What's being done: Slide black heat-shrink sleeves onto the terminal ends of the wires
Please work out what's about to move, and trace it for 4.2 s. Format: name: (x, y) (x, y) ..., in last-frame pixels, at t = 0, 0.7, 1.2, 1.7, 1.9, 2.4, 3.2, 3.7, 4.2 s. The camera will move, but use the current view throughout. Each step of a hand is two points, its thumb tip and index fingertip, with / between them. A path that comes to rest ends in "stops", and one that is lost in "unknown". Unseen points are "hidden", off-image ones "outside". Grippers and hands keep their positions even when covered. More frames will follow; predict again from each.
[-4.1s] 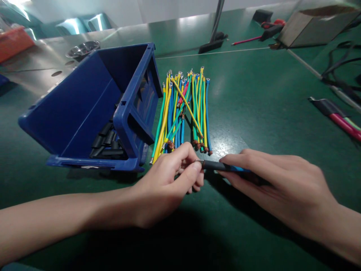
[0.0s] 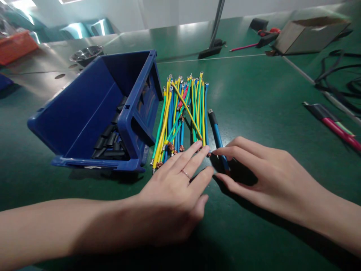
blue wire with black sleeve: (218, 140) (217, 132) (219, 127) (218, 127) (218, 127) (222, 127) (228, 128) (236, 132) (234, 129)
right hand: (221, 172)/(217, 160) (222, 164)/(216, 149) (229, 156)/(222, 152) (226, 156)/(228, 147) (225, 156)/(227, 149) (226, 154)/(226, 153) (236, 145)/(226, 140) (239, 141)/(238, 145) (236, 137)/(250, 147)

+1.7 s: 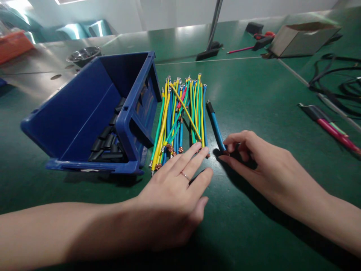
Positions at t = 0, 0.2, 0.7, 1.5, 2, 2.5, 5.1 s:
blue wire with black sleeve: (217, 128) (216, 128) (220, 128) (227, 129) (234, 133) (232, 129) (327, 135)
right hand: (225, 157)/(226, 148) (224, 157)/(226, 150) (225, 155)/(225, 154) (234, 147)/(225, 141) (238, 142)/(237, 146) (234, 138)/(248, 148) (305, 120)/(334, 131)

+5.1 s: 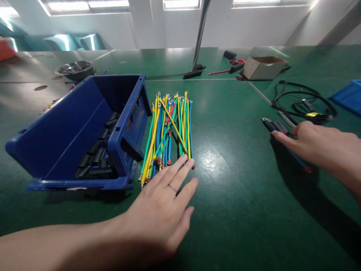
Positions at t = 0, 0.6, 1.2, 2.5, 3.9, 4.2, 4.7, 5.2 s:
blue wire with black sleeve: (287, 145) (285, 136) (283, 135) (291, 140) stops
yellow wire with terminal: (173, 125) (173, 125) (173, 125) (183, 126) (181, 130) (182, 130) (183, 133) (183, 133)
right hand: (270, 132)/(292, 141) (278, 128)/(292, 135) (274, 127)/(294, 135) (207, 178)/(190, 166) (207, 179)/(187, 163) (208, 175)/(189, 164) (205, 179)/(194, 167) (207, 177)/(193, 168)

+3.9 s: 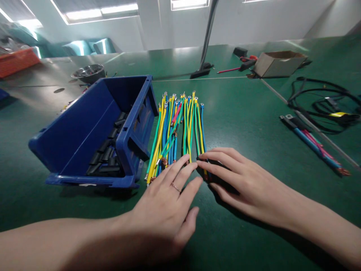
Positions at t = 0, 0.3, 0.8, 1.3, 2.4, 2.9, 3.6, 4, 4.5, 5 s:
green wire with terminal: (184, 132) (184, 132) (184, 132) (184, 132) (185, 149) (187, 156) (186, 142) (189, 147) (186, 150) (185, 137)
left hand: (196, 205)/(203, 177) (196, 204)/(203, 177) (196, 205)/(204, 180) (197, 207)/(203, 179) (192, 213)/(210, 197) (198, 225)/(205, 224) (188, 200)/(197, 188) (198, 205)/(201, 197) (191, 200)/(192, 197) (187, 181)/(195, 169)
right hand: (214, 182)/(193, 164) (216, 178)/(195, 165) (212, 182)/(200, 169) (214, 180)/(199, 169) (210, 184)/(200, 170) (209, 187)/(195, 169) (212, 182)/(197, 170) (211, 154)/(201, 149) (172, 131)/(159, 119) (180, 113)/(180, 116)

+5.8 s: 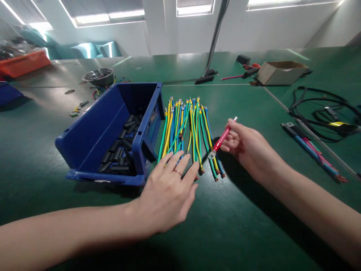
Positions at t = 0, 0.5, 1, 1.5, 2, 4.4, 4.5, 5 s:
red wire with ring terminal: (222, 139) (217, 173) (219, 189) (217, 202) (215, 199) (239, 202) (237, 201) (236, 202)
left hand: (196, 184)/(198, 166) (189, 173)/(192, 191) (193, 188)/(188, 210) (201, 207)/(189, 222) (204, 198)/(197, 207) (141, 146)/(141, 157) (137, 145)/(139, 158) (136, 143)/(147, 136)
right hand: (226, 118)/(231, 133) (229, 167)/(229, 172) (236, 184)/(227, 191) (236, 201)/(224, 204) (230, 199)/(211, 191) (226, 206)/(242, 218) (225, 206)/(242, 216) (224, 207)/(239, 217)

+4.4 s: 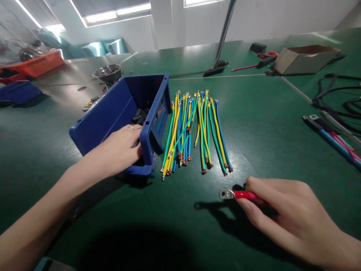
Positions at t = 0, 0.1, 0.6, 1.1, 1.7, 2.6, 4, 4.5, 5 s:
red wire with ring terminal: (252, 196) (251, 195) (249, 195) (247, 195) (242, 179) (226, 188) (225, 185) (231, 171) (234, 176)
black heat-shrink sleeve: hidden hidden hidden (162, 179) (191, 179) (196, 189) (203, 181) (211, 165) (213, 171)
left hand: (149, 137)/(149, 149) (145, 136)/(147, 149) (144, 134)/(155, 128) (156, 169)/(167, 152) (191, 185)/(194, 176) (199, 191)/(206, 184) (194, 188)/(205, 172) (195, 192)/(198, 163) (197, 166)/(198, 171)
right hand: (238, 199)/(255, 213) (236, 200)/(255, 212) (236, 201)/(252, 212) (236, 202)/(247, 210) (236, 185)/(231, 183) (230, 196)/(221, 193) (236, 197)/(221, 183) (239, 180)/(228, 173) (238, 184)/(228, 176)

